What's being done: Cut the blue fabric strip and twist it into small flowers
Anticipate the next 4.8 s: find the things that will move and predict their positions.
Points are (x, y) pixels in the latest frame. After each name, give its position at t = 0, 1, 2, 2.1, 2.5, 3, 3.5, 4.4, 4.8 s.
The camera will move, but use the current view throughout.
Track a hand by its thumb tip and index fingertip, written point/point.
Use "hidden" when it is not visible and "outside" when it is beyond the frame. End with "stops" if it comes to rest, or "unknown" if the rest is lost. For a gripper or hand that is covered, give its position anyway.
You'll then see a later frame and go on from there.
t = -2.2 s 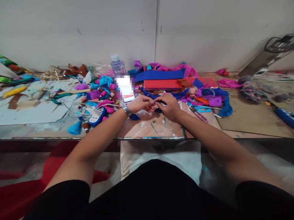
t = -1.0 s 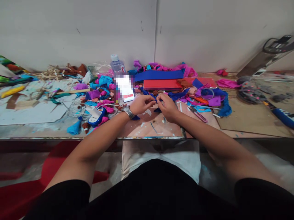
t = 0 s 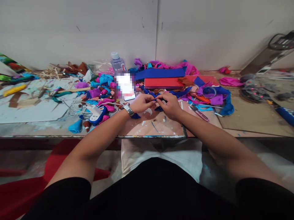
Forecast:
left hand: (158, 103)/(155, 105) (156, 99)/(154, 102) (157, 95)/(155, 104) (159, 98)/(155, 105) (155, 101)/(154, 102) (159, 99)/(155, 106) (155, 100)/(156, 101) (157, 98)/(155, 99) (157, 98)/(157, 99)

